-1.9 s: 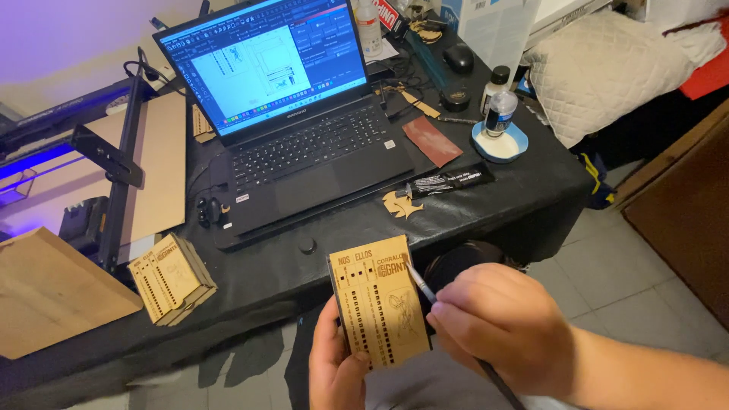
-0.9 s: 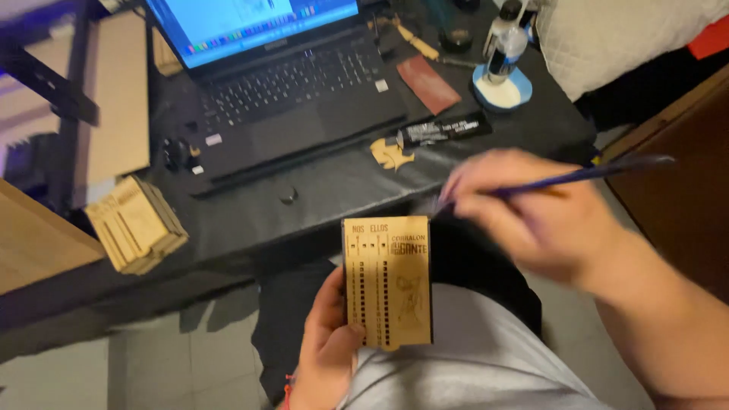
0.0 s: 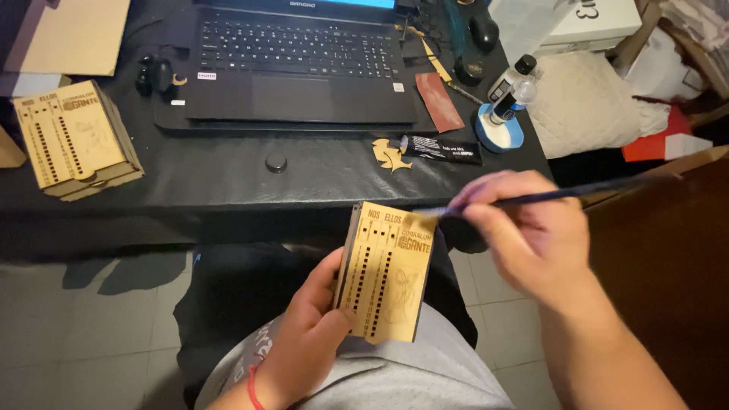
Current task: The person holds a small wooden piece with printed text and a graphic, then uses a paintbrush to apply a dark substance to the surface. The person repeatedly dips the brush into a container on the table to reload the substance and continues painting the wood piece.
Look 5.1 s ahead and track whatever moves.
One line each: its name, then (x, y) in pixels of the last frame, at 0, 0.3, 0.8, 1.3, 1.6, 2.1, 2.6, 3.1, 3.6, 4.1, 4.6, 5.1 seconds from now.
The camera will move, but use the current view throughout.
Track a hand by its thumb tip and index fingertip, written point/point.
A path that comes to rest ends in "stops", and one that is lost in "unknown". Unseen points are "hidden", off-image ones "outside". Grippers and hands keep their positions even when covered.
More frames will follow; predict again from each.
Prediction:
engraved wooden score box: (385, 273) (389, 277) (384, 278) (387, 278) (389, 281) (389, 282) (389, 282) (387, 279) (390, 276) (389, 273) (382, 258) (335, 261)
long dark-handled paintbrush: (535, 198) (512, 318) (523, 241) (528, 230) (489, 334) (482, 336) (462, 336) (492, 266) (514, 245) (499, 276) (572, 207) (556, 124)
left hand: (348, 315)/(369, 254) (351, 316)/(368, 254) (345, 321)/(371, 256) (352, 312)/(373, 253) (350, 317)/(372, 256) (344, 322)/(371, 259) (343, 320)/(378, 260) (350, 312)/(375, 251) (349, 317)/(373, 253) (349, 315)/(373, 249) (355, 307)/(364, 238) (326, 317)/(313, 246)
right hand: (471, 204)/(473, 207) (444, 290)/(451, 288) (474, 236)/(477, 234) (493, 227)/(503, 223) (438, 326)/(437, 317) (424, 324)/(426, 316) (419, 320)/(415, 309) (453, 265)/(453, 256) (457, 234)/(460, 228) (432, 271)/(430, 260) (547, 194)/(578, 201) (535, 130)/(535, 127)

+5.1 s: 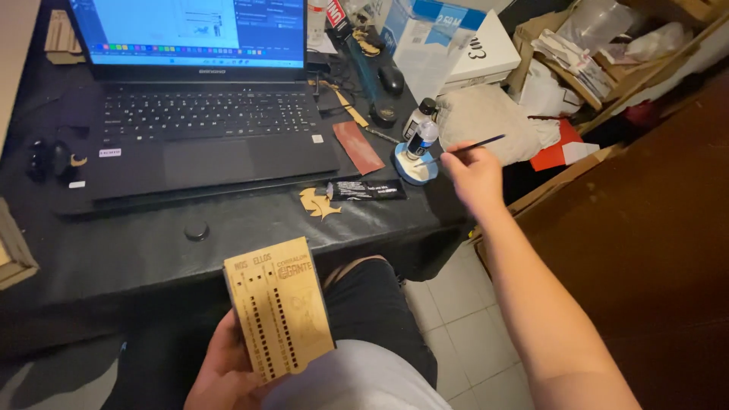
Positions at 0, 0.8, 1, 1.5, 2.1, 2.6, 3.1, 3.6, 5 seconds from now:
engraved wooden score box: (279, 310) (275, 311) (280, 305) (294, 291) (290, 298) (293, 300) (297, 302) (298, 304) (300, 308)
long dark-handled paintbrush: (460, 149) (485, 169) (484, 167) (419, 321) (407, 318) (420, 321) (440, 313) (448, 323) (441, 280)
left hand: (274, 371)/(256, 299) (271, 372)/(254, 300) (274, 369)/(261, 300) (278, 364)/(280, 280) (279, 368)/(276, 285) (280, 368)/(280, 287) (278, 371)/(282, 289) (278, 369)/(283, 290) (269, 378)/(275, 285)
right hand: (444, 156)/(444, 153) (482, 161)/(472, 169) (489, 161)/(475, 171) (388, 316)/(385, 307) (362, 311)/(359, 307) (381, 310)/(376, 304) (393, 298)/(388, 293) (414, 322)/(408, 314) (411, 277)/(418, 275)

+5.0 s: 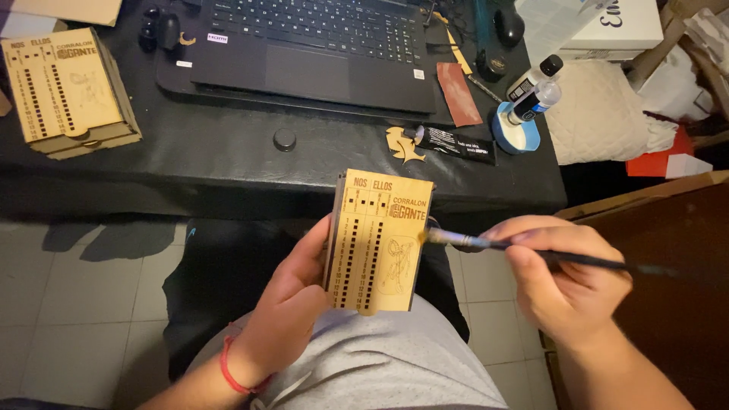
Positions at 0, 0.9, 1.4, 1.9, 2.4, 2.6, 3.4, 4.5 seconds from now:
engraved wooden score box: (378, 241) (373, 236) (380, 240) (379, 237) (373, 230) (372, 227) (369, 219) (369, 216)
long dark-handled paintbrush: (549, 255) (494, 365) (518, 303) (501, 328) (471, 354) (488, 366) (469, 360) (509, 337)
left hand: (334, 299)/(358, 211) (333, 281)/(357, 203) (336, 288)/(365, 206) (335, 290)/(366, 206) (334, 285)/(363, 204) (333, 277)/(359, 197) (334, 274)/(356, 193) (333, 270)/(359, 187)
right hand: (513, 243)/(519, 242) (457, 357)/(458, 347) (471, 280)/(471, 272) (448, 304)/(451, 294) (433, 348)/(441, 333) (446, 364)/(445, 352) (446, 367)/(457, 352) (465, 330)/(464, 320)

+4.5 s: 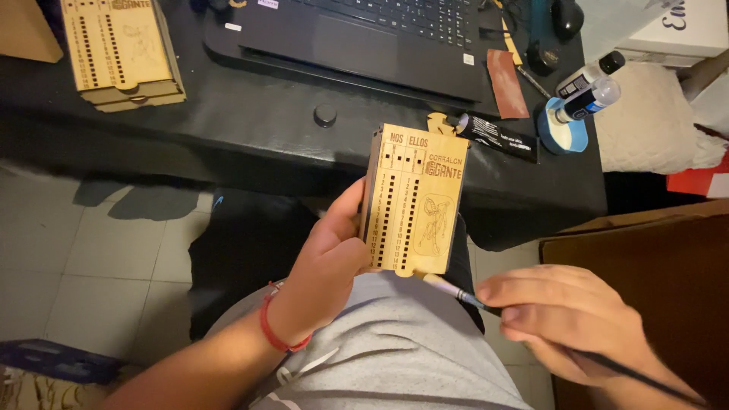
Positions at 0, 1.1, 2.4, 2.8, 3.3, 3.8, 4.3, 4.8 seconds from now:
engraved wooden score box: (413, 200) (368, 215) (404, 204) (406, 202) (403, 203) (400, 205) (402, 205) (408, 212)
long dark-handled paintbrush: (555, 342) (604, 141) (544, 350) (548, 347) (542, 350) (547, 360) (569, 361) (575, 250)
left hand: (371, 252)/(406, 170) (335, 268)/(345, 187) (356, 258)/(399, 180) (361, 259)/(401, 174) (358, 264)/(392, 175) (358, 262)/(394, 174) (362, 262)/(393, 175) (364, 267)/(400, 184)
right hand: (505, 328)/(506, 318) (585, 139)/(580, 135) (521, 340)/(506, 326) (507, 331)/(501, 321) (518, 345)/(498, 328) (508, 342)/(506, 333) (512, 333)/(518, 331) (553, 242)/(553, 233)

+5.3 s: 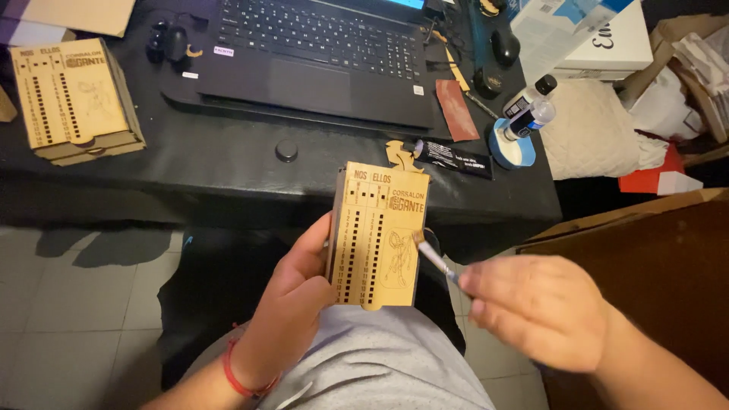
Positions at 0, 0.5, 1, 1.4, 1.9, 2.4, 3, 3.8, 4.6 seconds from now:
engraved wooden score box: (378, 236) (378, 238) (375, 235) (374, 233) (374, 231) (382, 227) (382, 229) (342, 240) (383, 250)
long dark-handled paintbrush: (496, 313) (511, 348) (496, 364) (473, 363) (499, 357) (485, 323) (475, 305) (559, 145) (590, 186)
left hand: (339, 288)/(370, 203) (335, 294)/(372, 214) (334, 292)/(368, 206) (343, 287)/(373, 216) (337, 282)/(371, 206) (347, 284)/(368, 200) (343, 286)/(374, 207) (316, 304)/(314, 221) (366, 307)/(359, 229)
right hand: (487, 321)/(478, 307) (497, 349)/(486, 343) (467, 359)/(468, 353) (452, 364)/(454, 356) (472, 349)/(463, 345) (436, 304)/(436, 291) (451, 303)/(442, 293) (542, 146)/(538, 145) (584, 180)/(573, 183)

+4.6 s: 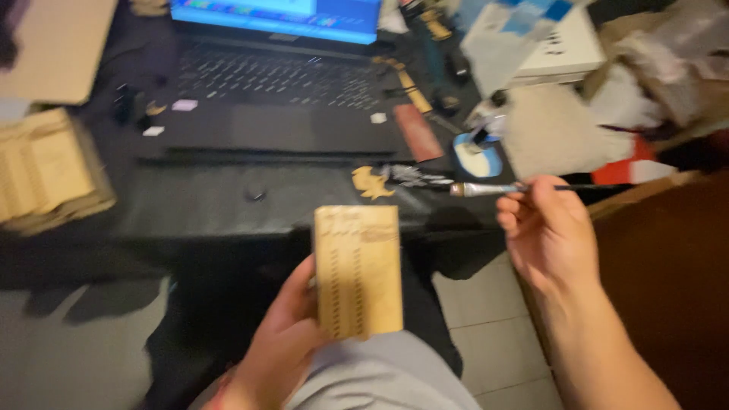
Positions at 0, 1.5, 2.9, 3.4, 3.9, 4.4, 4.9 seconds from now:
engraved wooden score box: (358, 271) (352, 255) (353, 255) (355, 258) (353, 255) (353, 254) (347, 251)
long dark-handled paintbrush: (544, 188) (446, 321) (461, 308) (475, 292) (468, 331) (464, 332) (461, 332)
left hand: (344, 330)/(334, 253) (319, 322)/(328, 233) (319, 322)/(329, 231) (322, 325)/(332, 233) (325, 322)/(333, 233) (324, 320)/(328, 234) (321, 314)/(337, 231)
right hand: (538, 182)/(529, 187) (420, 325)/(419, 319) (422, 317)/(422, 311) (434, 302)/(437, 299) (429, 343)/(430, 336) (421, 341)/(423, 338) (430, 345)/(430, 337)

